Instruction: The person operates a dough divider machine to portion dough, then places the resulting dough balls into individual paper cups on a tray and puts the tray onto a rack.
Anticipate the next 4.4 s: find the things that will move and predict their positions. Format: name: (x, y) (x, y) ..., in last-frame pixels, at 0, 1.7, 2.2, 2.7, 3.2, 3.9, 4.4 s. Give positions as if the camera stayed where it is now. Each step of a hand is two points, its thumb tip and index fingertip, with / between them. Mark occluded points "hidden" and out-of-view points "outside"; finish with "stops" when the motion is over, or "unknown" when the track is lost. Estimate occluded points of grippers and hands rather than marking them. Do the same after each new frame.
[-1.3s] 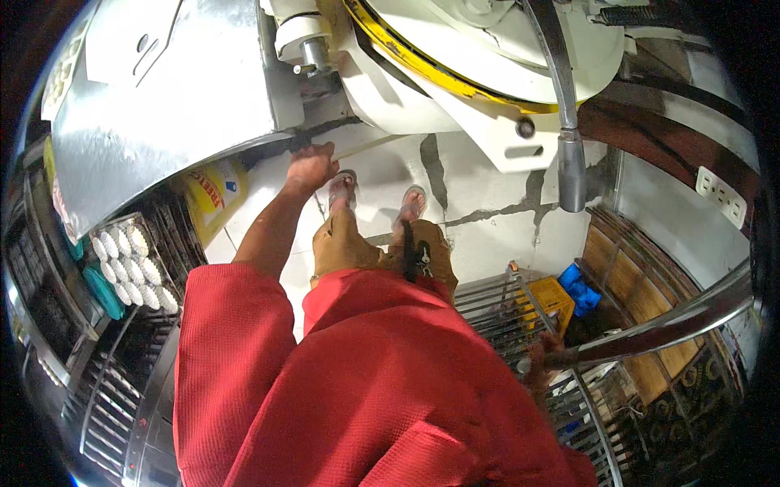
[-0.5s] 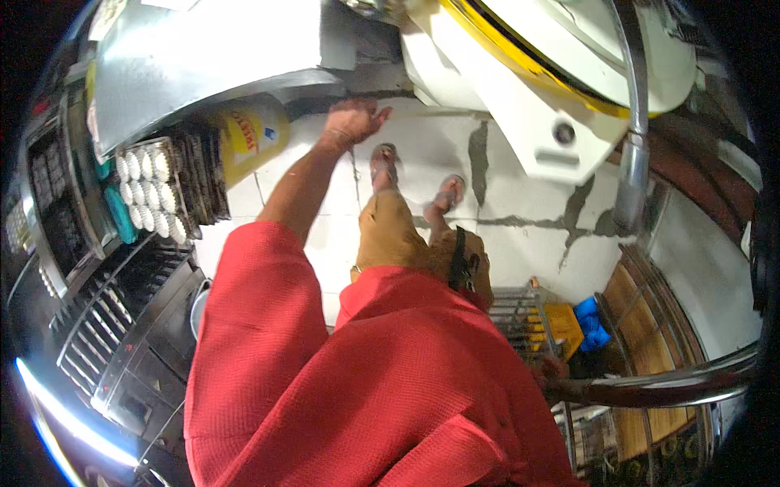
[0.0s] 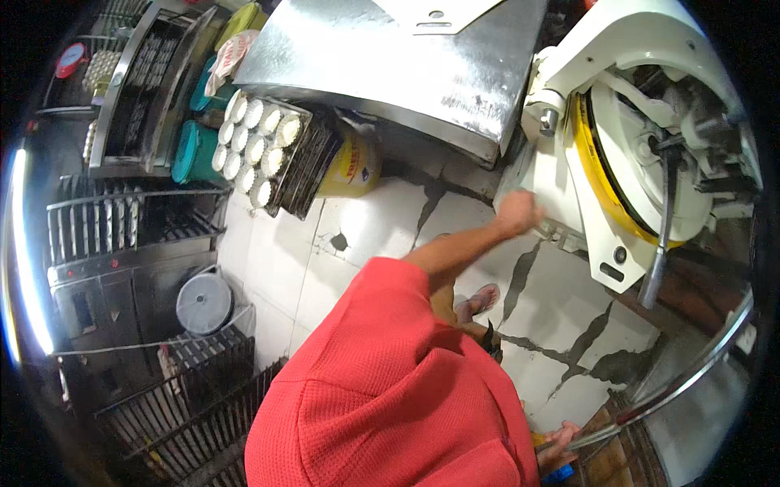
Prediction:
white plastic dough divider plate: (600, 231) (600, 231) (602, 223) (573, 295) (479, 241) (342, 105) (311, 63)
left hand: (535, 208)/(520, 206) (493, 109)/(485, 102) (526, 197)/(521, 209) (501, 217)/(520, 230) (369, 196)/(404, 201) (267, 132)/(288, 120) (255, 100)/(274, 93)

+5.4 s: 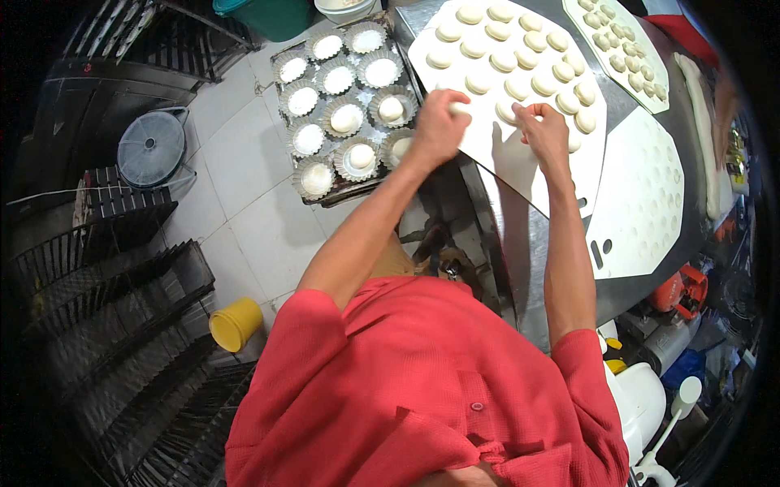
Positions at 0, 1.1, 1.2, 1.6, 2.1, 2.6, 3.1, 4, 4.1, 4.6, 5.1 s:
round dough ball: (458, 108) (294, 156) (293, 144) (307, 95) (300, 101) stops
round dough ball: (508, 112) (330, 119) (333, 109) (336, 81) stops
round dough ball: (536, 121) hidden hidden (349, 94) (341, 121) stops
round dough ball: hidden hidden hidden hidden hidden (439, 56) (439, 56) (449, 88) (382, 84) (305, 70) (300, 71)
round dough ball: hidden hidden hidden hidden hidden (480, 81) (480, 81) (462, 85) (399, 75) (366, 61) (343, 53)
round dough ball: hidden hidden hidden hidden hidden hidden (518, 85) (502, 66) (501, 59) (375, 66) (373, 69)
round dough ball: hidden hidden hidden hidden hidden hidden (542, 78) (519, 64) (524, 65) (439, 47) (376, 45)
left hand: (469, 117)/(464, 101) (302, 160)/(297, 144) (301, 150)/(296, 134) (319, 116)/(321, 96) (344, 137)/(342, 121) (348, 139)/(341, 111) (415, 112)/(410, 79) (458, 90)/(454, 74) (396, 80)/(391, 65) (302, 71)/(299, 59) (337, 52)/(341, 41)
right hand: (514, 108)/(521, 112) (320, 123)/(325, 108) (325, 114)/(329, 99) (346, 98)/(341, 87) (346, 126)/(343, 121) (455, 260)/(465, 261) (528, 99)/(531, 91) (504, 65)/(516, 63) (498, 65)/(511, 64) (382, 70)/(388, 60) (374, 48)/(375, 35)

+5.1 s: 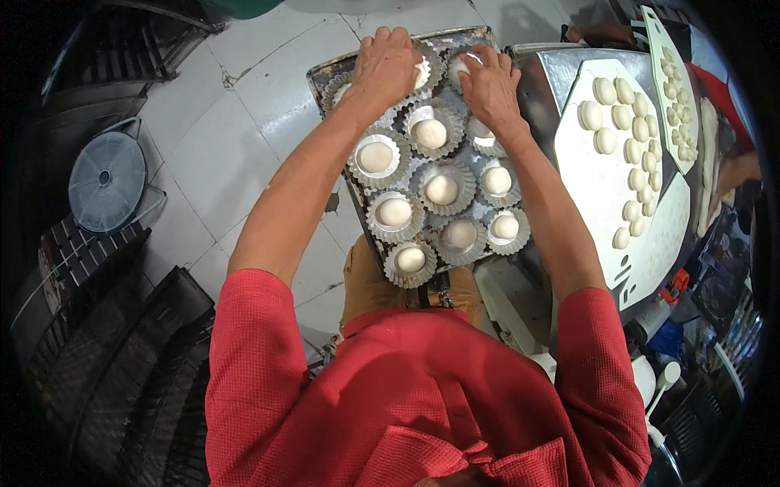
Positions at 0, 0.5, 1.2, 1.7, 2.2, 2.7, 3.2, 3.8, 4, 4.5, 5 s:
metal baking tray with fluted cups: (429, 158) (428, 146) (423, 138) (274, 117) (142, 109) (113, 77) (104, 74) (112, 56) (122, 52) hidden hidden
round dough ball: (375, 156) (375, 156) (361, 135) (190, 136) (95, 142) (76, 105) (66, 92) hidden hidden hidden hidden
round dough ball: (430, 134) (430, 134) (417, 120) (236, 100) (108, 104) (87, 73) (77, 66) hidden hidden hidden hidden
round dough ball: (441, 190) (441, 190) (427, 175) (252, 161) (117, 133) (89, 93) (76, 85) hidden hidden hidden hidden
round dough ball: (345, 95) (345, 95) (353, 77) (193, 75) (93, 111) (79, 82) hidden hidden hidden hidden hidden
round dough ball: (418, 73) (398, 58) (400, 55) (234, 34) (105, 74) (89, 55) hidden hidden hidden hidden hidden
round dough ball: (481, 130) (481, 130) (473, 121) (288, 78) (122, 72) (97, 45) hidden hidden hidden hidden hidden
round dough ball: (464, 68) (466, 62) (457, 68) (277, 22) (119, 47) (100, 30) hidden hidden hidden hidden hidden
left hand: (413, 72)/(416, 53) (342, 207)/(345, 207) (345, 210)/(355, 198) (212, 216)/(222, 199) (113, 203)/(120, 184) (81, 153)/(88, 138) (66, 146)/(76, 129) (79, 114)/(85, 105) (79, 103)/(86, 94) (80, 94)/(87, 84) (153, 117)/(163, 113)
right hand: (466, 76)/(467, 56) (532, 207)/(534, 192) (534, 179)/(515, 190) (411, 158)/(403, 167) (206, 73)/(204, 83) (152, 39)/(151, 46) (138, 29)/(136, 38) (136, 2)/(140, 8) (140, 1)/(150, 7) (176, 89)/(187, 95) (258, 210)/(269, 211)

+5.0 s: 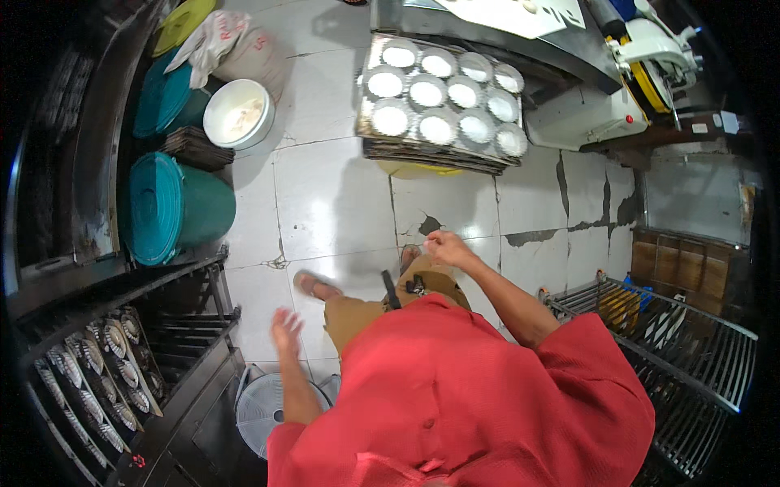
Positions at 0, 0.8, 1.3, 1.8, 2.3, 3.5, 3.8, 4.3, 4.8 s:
fluted metal cup: (463, 94) (463, 94) (471, 97) (564, 104) (569, 102) (583, 80) (591, 87) (598, 93) (602, 95)
left hand: (274, 315)/(277, 308) (470, 107)/(453, 91) (486, 132)/(474, 127) (559, 89)/(552, 77) (566, 88)/(562, 78) (575, 56)/(577, 58) (579, 58)/(587, 71) (580, 64)/(597, 79) (580, 69)/(601, 80)
right hand: (423, 244)/(426, 242) (498, 107)/(499, 111) (491, 92)/(492, 99) (563, 110)/(564, 87) (564, 115)/(559, 85) (574, 67)/(559, 42) (585, 74)/(566, 45) (592, 84)/(569, 55) (597, 84)/(582, 69)

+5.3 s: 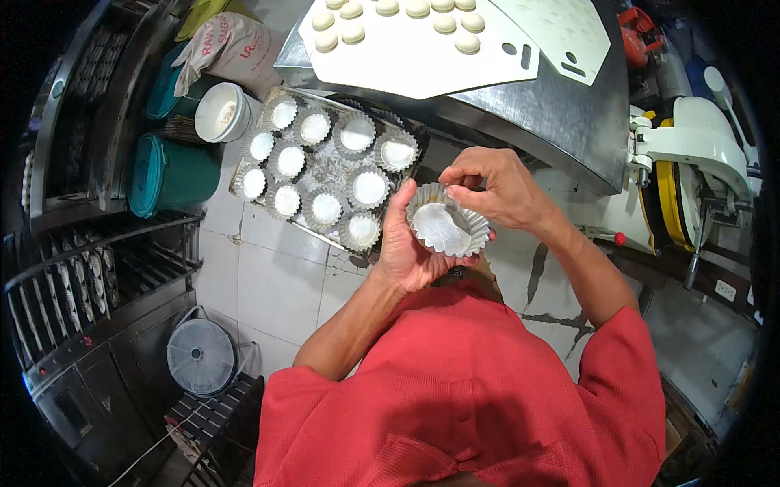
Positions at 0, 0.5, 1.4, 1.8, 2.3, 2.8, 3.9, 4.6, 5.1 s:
fluted metal cup: (447, 220) (449, 235) (468, 231) (474, 232) (476, 231) (477, 230) (485, 229) (500, 231) (504, 230)
left hand: (404, 178)/(471, 187) (426, 182)/(477, 201) (454, 179)/(492, 206) (462, 179)/(497, 205) (460, 175)/(500, 206) (457, 174)/(501, 206) (467, 172)/(513, 208) (483, 175)/(518, 209) (488, 175)/(522, 206)
right hand: (454, 192)/(451, 182) (451, 202)/(453, 190) (474, 204)/(479, 198) (480, 211)/(482, 203) (480, 207)/(484, 203) (477, 203)/(483, 195) (480, 202)/(484, 191) (497, 201)/(494, 193) (503, 199)/(501, 190)

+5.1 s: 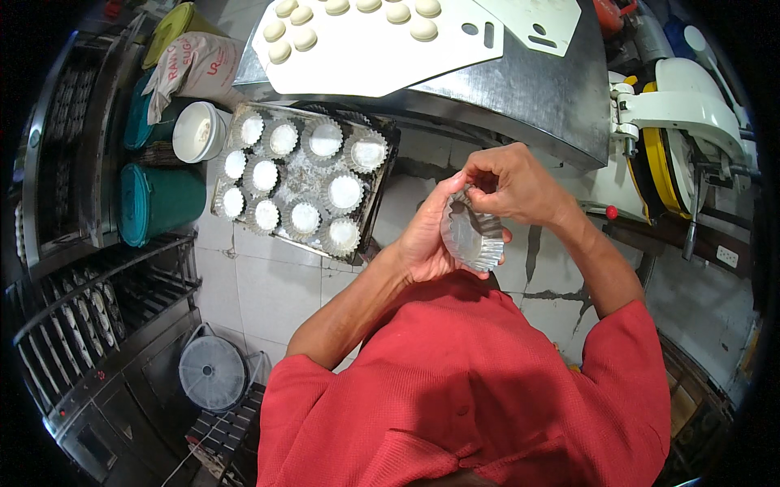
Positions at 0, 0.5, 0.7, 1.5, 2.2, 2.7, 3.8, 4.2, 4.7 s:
fluted metal cup: (472, 230) (477, 233) (465, 222) (360, 255) (326, 262) (296, 190) (299, 166) stops
round dough ball: (397, 13) (397, 13) (397, 13) (397, 13) (397, 13) (397, 13) (397, 13) (395, 20) (404, 41)
round dough ball: (428, 7) (428, 7) (428, 7) (428, 7) (428, 7) (428, 7) (428, 7) (428, 15) outside
left hand: (453, 170)/(495, 197) (462, 173)/(501, 202) (443, 168)/(487, 191) (321, 237)/(355, 221) (323, 264)/(311, 247) (325, 181)/(289, 183) (441, 64)/(454, 62) (409, 19)/(385, 14) (431, 34)/(410, 33)
right hand: (473, 193)/(471, 184) (477, 199)/(471, 185) (492, 193)/(480, 169) (506, 169)/(505, 169) (481, 159)/(486, 151) (450, 183)/(456, 163) (490, 85)/(473, 82) (433, 16)/(444, 11) outside

